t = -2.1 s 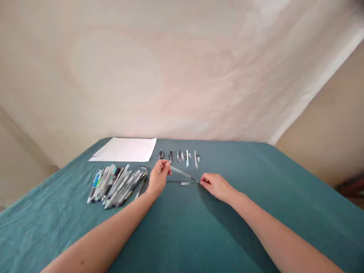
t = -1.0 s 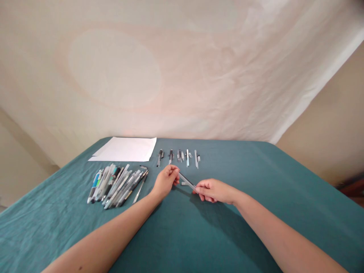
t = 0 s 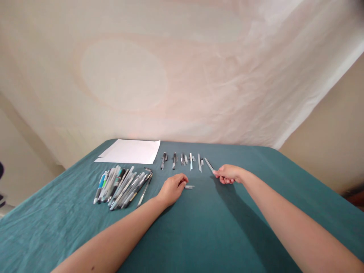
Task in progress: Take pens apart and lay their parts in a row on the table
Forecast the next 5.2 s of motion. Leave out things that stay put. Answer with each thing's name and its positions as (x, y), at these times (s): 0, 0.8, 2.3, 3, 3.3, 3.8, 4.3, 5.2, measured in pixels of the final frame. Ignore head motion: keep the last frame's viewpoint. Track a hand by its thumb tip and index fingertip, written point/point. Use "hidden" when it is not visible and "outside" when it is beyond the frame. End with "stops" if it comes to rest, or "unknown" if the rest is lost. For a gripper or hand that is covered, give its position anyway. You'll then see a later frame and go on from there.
clear pen cap: (190, 187) (190, 187) (190, 187) (190, 187) (190, 187) (187, 187) (211, 162) (210, 163)
left hand: (185, 183)/(188, 184) (185, 183)/(188, 183) (185, 183)/(188, 183) (184, 183)/(188, 184) (184, 183)/(187, 183) (183, 181)/(187, 180) (184, 182)/(187, 182) (168, 172)/(170, 171)
right hand: (212, 172)/(218, 178) (210, 164)/(212, 165) (219, 168)/(217, 167) (207, 161)/(205, 161) (204, 160)/(203, 160) (190, 190)/(189, 188) (214, 162)/(214, 163) (217, 164)/(214, 163)

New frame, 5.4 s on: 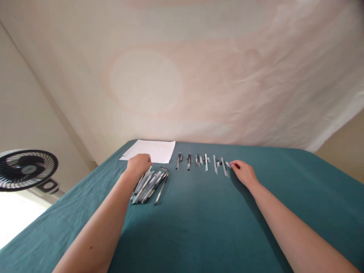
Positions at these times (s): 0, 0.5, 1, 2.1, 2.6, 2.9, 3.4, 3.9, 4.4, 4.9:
translucent pen barrel: hidden hidden (204, 185) (218, 194) (218, 195) (220, 186) (208, 186) (206, 176) stops
clear pen cap: hidden hidden hidden hidden (203, 192) (199, 187) (198, 186) stops
left hand: (153, 163)/(150, 163) (154, 162)/(148, 166) (206, 184)/(202, 184) (205, 192)/(206, 196) (205, 192)/(205, 196) (201, 187)/(202, 183) (201, 183)/(202, 183) (191, 173)/(192, 173) (196, 178)/(196, 178) (195, 179)/(197, 179)
right hand: (234, 166)/(231, 165) (233, 166)/(230, 165) (208, 185)/(207, 188) (209, 195)/(210, 198) (208, 195)/(206, 192) (216, 187)/(212, 184) (213, 189)/(213, 196) (223, 179)/(224, 189) stops

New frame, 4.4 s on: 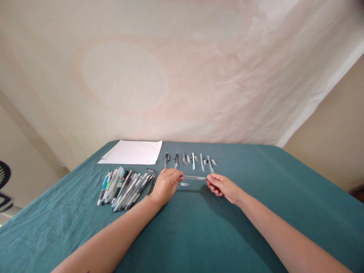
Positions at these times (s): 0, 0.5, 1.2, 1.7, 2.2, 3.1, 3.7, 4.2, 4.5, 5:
left hand: (183, 178)/(184, 178) (183, 179)/(184, 179) (184, 180)/(185, 180) (184, 178)/(185, 178) (186, 181)/(188, 179) (185, 180)/(188, 180) (186, 180)/(187, 177) (186, 182)/(189, 181) stops
right hand: (209, 177)/(211, 185) (208, 177)/(210, 186) (214, 173)/(211, 169) (208, 179)/(209, 189) (213, 178)/(214, 187) (213, 177)/(214, 185) (210, 183)/(211, 188) stops

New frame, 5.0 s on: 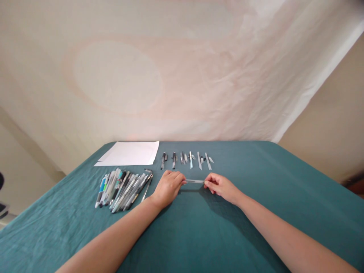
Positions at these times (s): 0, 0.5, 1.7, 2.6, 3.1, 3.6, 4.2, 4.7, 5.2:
translucent pen barrel: (193, 181) (193, 182) (191, 180) (189, 180) (194, 185) (197, 186) (198, 186) (197, 184) (222, 159)
thin ink refill: hidden hidden hidden (206, 183) (203, 174) (199, 187) hidden hidden (224, 159)
left hand: (185, 181)/(185, 182) (186, 183)/(186, 182) (183, 180)/(183, 181) (183, 180)/(184, 180) (185, 182)/(187, 181) (186, 185)/(191, 185) (187, 187)/(192, 186) (188, 188)/(197, 184) (184, 185)/(184, 181)
right hand: (206, 183)/(207, 186) (206, 184)/(207, 185) (209, 185)/(210, 185) (213, 185)/(214, 186) (217, 182)/(217, 184) (208, 192)/(208, 194) (207, 185)/(207, 191) (203, 189)/(201, 190) (230, 162)/(230, 163)

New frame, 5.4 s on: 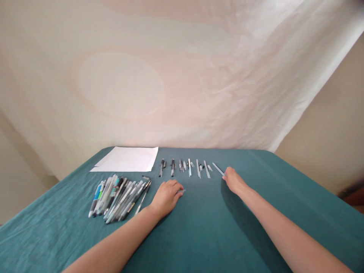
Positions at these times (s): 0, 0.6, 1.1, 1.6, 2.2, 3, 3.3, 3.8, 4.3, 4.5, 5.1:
translucent pen barrel: (220, 170) (216, 172) (212, 168) stops
clear pen cap: (183, 191) (183, 191) (183, 191) (183, 191) (183, 191) (183, 191) (183, 189) (221, 169) (219, 169) (218, 168) hidden
left hand: (183, 193)/(183, 191) (182, 193)/(183, 192) (182, 193)/(183, 192) (182, 194)/(183, 191) (182, 193)/(183, 191) (183, 193)/(184, 185) (177, 187)/(181, 183) (179, 190)/(183, 189) stops
right hand: (225, 177)/(226, 175) (221, 172)/(223, 173) (214, 169)/(218, 170) (217, 163)/(215, 164) (213, 167)/(211, 167) (197, 181)/(196, 179) (186, 189)/(187, 189) (223, 170)/(225, 170) (222, 170)/(222, 171) (222, 169)/(220, 168) (217, 171)/(213, 168)

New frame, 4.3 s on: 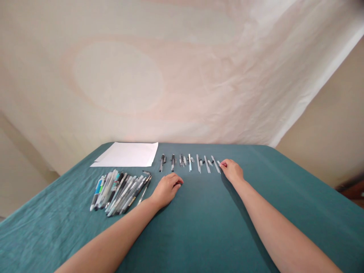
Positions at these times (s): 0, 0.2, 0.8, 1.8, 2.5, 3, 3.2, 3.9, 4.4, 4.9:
clear pen with dark tip: hidden hidden hidden hidden hidden (193, 187) (189, 187) (195, 189) (189, 182) (186, 179)
clear pen cap: hidden hidden hidden hidden hidden (178, 178) (181, 183) (182, 187) (182, 191) (182, 192)
left hand: (179, 185)/(183, 185) (179, 185)/(183, 185) (179, 186)/(183, 186) (142, 180)/(139, 179) (140, 175)/(139, 177) (182, 179)/(181, 178) (185, 185)/(187, 185) (183, 188)/(182, 194) (184, 191)/(186, 184) (174, 179)/(175, 179)
right hand: (222, 165)/(222, 166) (222, 164)/(220, 163) (217, 166)/(213, 163) (223, 164)/(220, 164) (223, 164)/(220, 164) (208, 166)/(204, 169) (188, 190)/(188, 190) (186, 191)/(185, 192) (190, 187)/(187, 187) (197, 181)/(198, 188)

